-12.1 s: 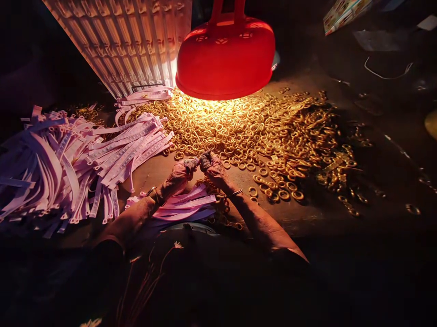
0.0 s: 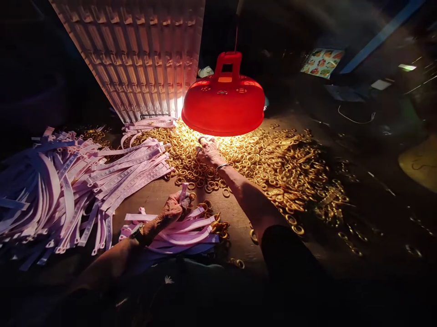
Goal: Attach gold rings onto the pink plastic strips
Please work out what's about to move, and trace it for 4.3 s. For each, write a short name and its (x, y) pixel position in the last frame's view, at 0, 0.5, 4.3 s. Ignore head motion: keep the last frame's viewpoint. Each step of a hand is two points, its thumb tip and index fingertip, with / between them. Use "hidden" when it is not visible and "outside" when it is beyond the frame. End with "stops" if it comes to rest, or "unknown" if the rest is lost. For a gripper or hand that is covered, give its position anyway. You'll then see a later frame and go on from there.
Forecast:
gold ring: (202, 141) (206, 151) (206, 188)
left hand: (196, 198)/(191, 199) (191, 189)/(187, 190) (207, 191)/(201, 194)
right hand: (198, 149)/(197, 145) (204, 154)/(203, 155) (203, 184)/(205, 189)

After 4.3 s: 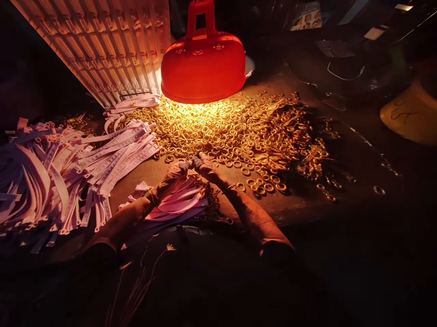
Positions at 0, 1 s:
pink strip: (179, 170) (184, 191)
gold ring: (195, 161) (201, 191)
left hand: (194, 161)/(189, 166) (197, 195)/(190, 202)
right hand: (191, 157)/(194, 162) (188, 203)/(196, 196)

